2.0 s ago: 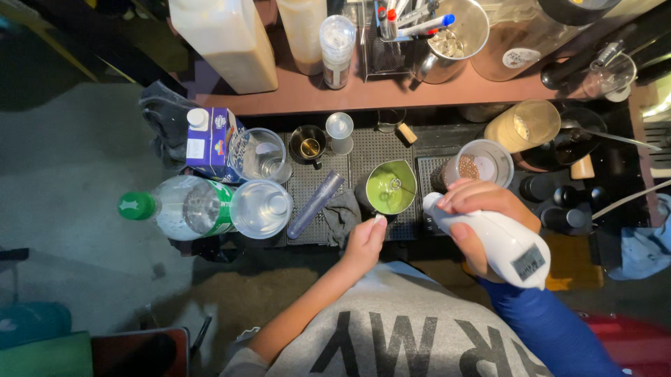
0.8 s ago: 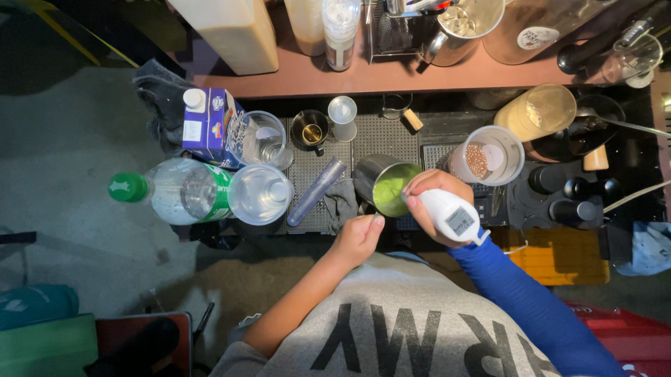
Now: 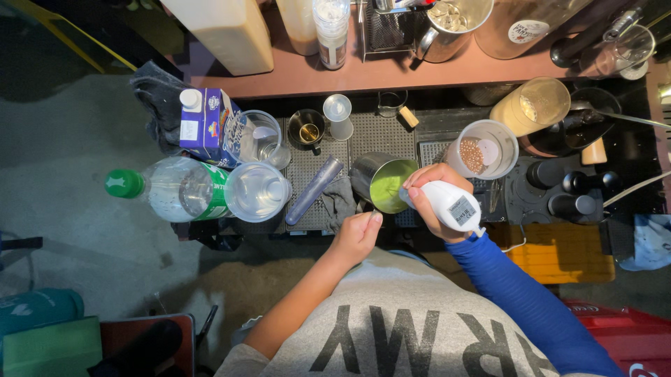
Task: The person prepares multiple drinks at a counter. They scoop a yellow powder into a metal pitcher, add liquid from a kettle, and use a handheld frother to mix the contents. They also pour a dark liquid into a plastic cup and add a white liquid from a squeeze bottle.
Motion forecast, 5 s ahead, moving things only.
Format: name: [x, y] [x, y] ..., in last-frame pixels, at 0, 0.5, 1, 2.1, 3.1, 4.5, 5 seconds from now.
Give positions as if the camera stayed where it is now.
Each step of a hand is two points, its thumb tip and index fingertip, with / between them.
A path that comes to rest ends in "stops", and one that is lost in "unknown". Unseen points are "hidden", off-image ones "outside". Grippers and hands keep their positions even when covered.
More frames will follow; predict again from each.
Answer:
white handheld frother: [446, 205] [445, 205] [441, 200] [436, 191] [417, 169] [417, 174] [407, 170]
right hand: [410, 190]/[415, 185] [410, 190]/[414, 185] [407, 180]/[412, 176] [402, 178]/[406, 174] [376, 165]/[384, 161] [378, 178]/[383, 173] [369, 168]/[374, 165]

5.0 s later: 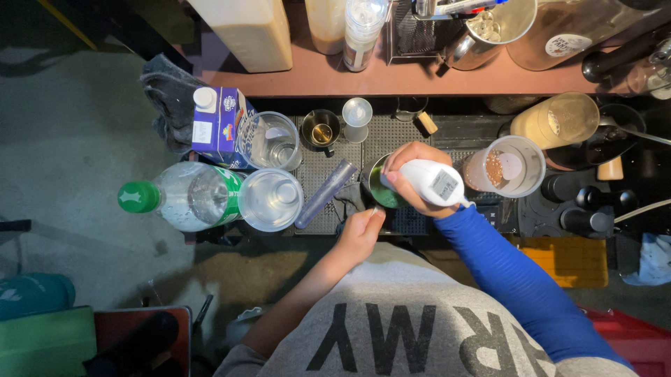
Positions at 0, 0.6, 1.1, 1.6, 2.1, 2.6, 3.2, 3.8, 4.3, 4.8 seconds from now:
white handheld frother: [430, 182] [440, 182] [451, 218] [468, 232] [471, 232] [471, 232] [471, 233] [458, 231] [452, 238] [460, 232]
metal pitcher of green drink: [386, 182] [387, 181] [396, 191] stops
left hand: [382, 214]/[377, 227] [381, 213]/[377, 226] [388, 228]/[386, 237] [396, 234]/[389, 245] [396, 234]/[389, 245] [396, 236]/[389, 245] [396, 235]/[389, 246] [394, 234]/[388, 244] stops
right hand: [389, 176]/[395, 174] [400, 179]/[405, 174] [408, 208]/[412, 204] [432, 214]/[438, 212] [437, 212]/[442, 210] [436, 212]/[442, 210] [434, 215]/[439, 211] [421, 205]/[429, 203] [415, 220]/[420, 216] [423, 214]/[429, 210]

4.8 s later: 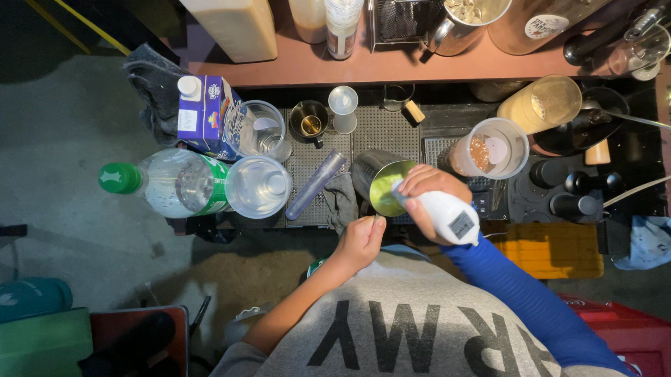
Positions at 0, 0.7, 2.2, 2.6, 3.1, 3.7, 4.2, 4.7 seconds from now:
white handheld frother: [443, 214] [444, 220] [432, 220] [447, 226] [427, 206] [432, 221] [439, 221] [442, 221]
right hand: [407, 198]/[413, 194] [409, 207]/[415, 201] [396, 208]/[398, 202] [413, 212]/[417, 207] [397, 191]/[402, 186] [401, 207]/[405, 201] [403, 208]/[407, 202] [405, 209]/[410, 203]

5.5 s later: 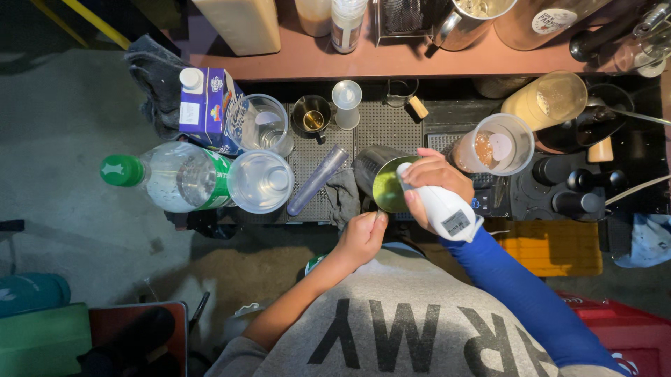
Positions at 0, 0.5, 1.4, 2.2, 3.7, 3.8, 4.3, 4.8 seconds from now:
white handheld frother: [440, 207] [451, 211] [453, 209] [450, 217] [474, 150] [520, 159] outside outside
metal pitcher of green drink: [389, 180] [389, 180] [390, 180] [390, 180] [395, 149] [402, 156] stops
clear plastic frother cover tube: [318, 180] [318, 180] [318, 180] [318, 180] [318, 180] [318, 180] [353, 167] [600, 278]
left hand: [384, 217]/[380, 227] [385, 215]/[379, 226] [386, 216]/[380, 227] [385, 217]/[381, 227] [384, 188]/[376, 190] [374, 187]/[361, 177] [337, 180]/[327, 147] [454, 231]/[469, 187]
right hand: [405, 188]/[413, 183] [412, 200]/[417, 195] [414, 195]/[421, 191] [409, 204]/[415, 200] [423, 139]/[431, 130] [459, 142]/[467, 129] [600, 282]/[603, 247] outside

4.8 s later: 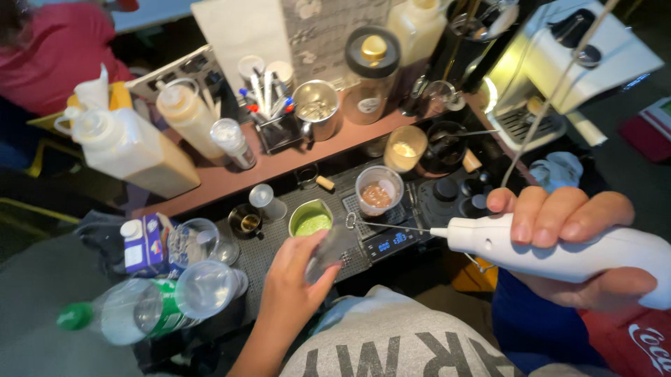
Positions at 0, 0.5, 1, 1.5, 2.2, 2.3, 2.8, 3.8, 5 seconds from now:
white handheld frother: [545, 249] [638, 205] [557, 104] outside outside outside outside hidden hidden
metal pitcher of green drink: [311, 224] [311, 224] [311, 224] [311, 224] [311, 224] [311, 224] [311, 224] [330, 217] [349, 267]
clear plastic frother cover tube: [328, 251] [526, 201] [554, 133] [581, 6] [498, 20] [504, 22] hidden hidden hidden
small grey cloth: [291, 277] [291, 277] [291, 277] [291, 277] [291, 277] [291, 277] [291, 277] [313, 271] [310, 343]
left hand: [336, 267]/[324, 232] [477, 243]/[490, 203] [509, 172]/[496, 145] [466, 145]/[439, 94] [436, 159]/[427, 132] [445, 158]/[438, 133] [461, 172]/[456, 150] [304, 282]/[288, 253] [302, 335]/[297, 325]
right hand: [649, 283]/[572, 237] outside/[608, 198] [582, 72]/[540, 77] outside outside outside [497, 44]/outside [337, 252]/[334, 254] [382, 280]/[396, 290]

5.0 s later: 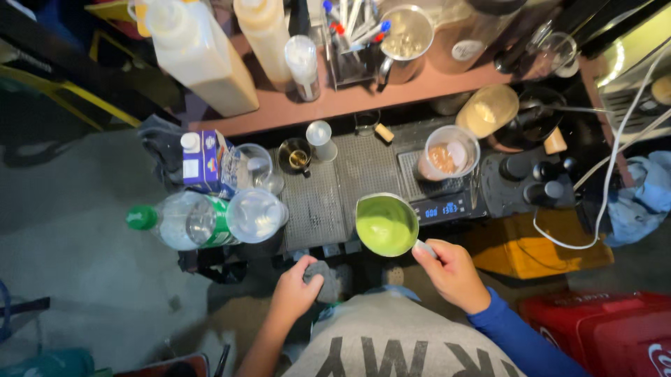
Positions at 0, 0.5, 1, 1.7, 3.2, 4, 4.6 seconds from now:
metal pitcher of green drink: [386, 225] [400, 225] [390, 219] [362, 156] [372, 143] stops
small grey cloth: [322, 281] [330, 270] [331, 271] [320, 273] hidden hidden hidden
plastic cup with yellow powder: [488, 111] [488, 111] [488, 111] [488, 111] [488, 111] [485, 97] [614, 192]
left hand: [319, 273]/[316, 263] [327, 265]/[324, 254] [326, 266]/[321, 256] [319, 270]/[316, 263] [522, 247]/[516, 240] [433, 249]/[424, 238] [616, 223]/[607, 145]
right hand: [415, 246]/[426, 260] [427, 244]/[440, 256] [422, 237]/[436, 248] [372, 181]/[374, 192] [640, 166]/[650, 146] [467, 120]/[513, 70] [598, 214]/outside

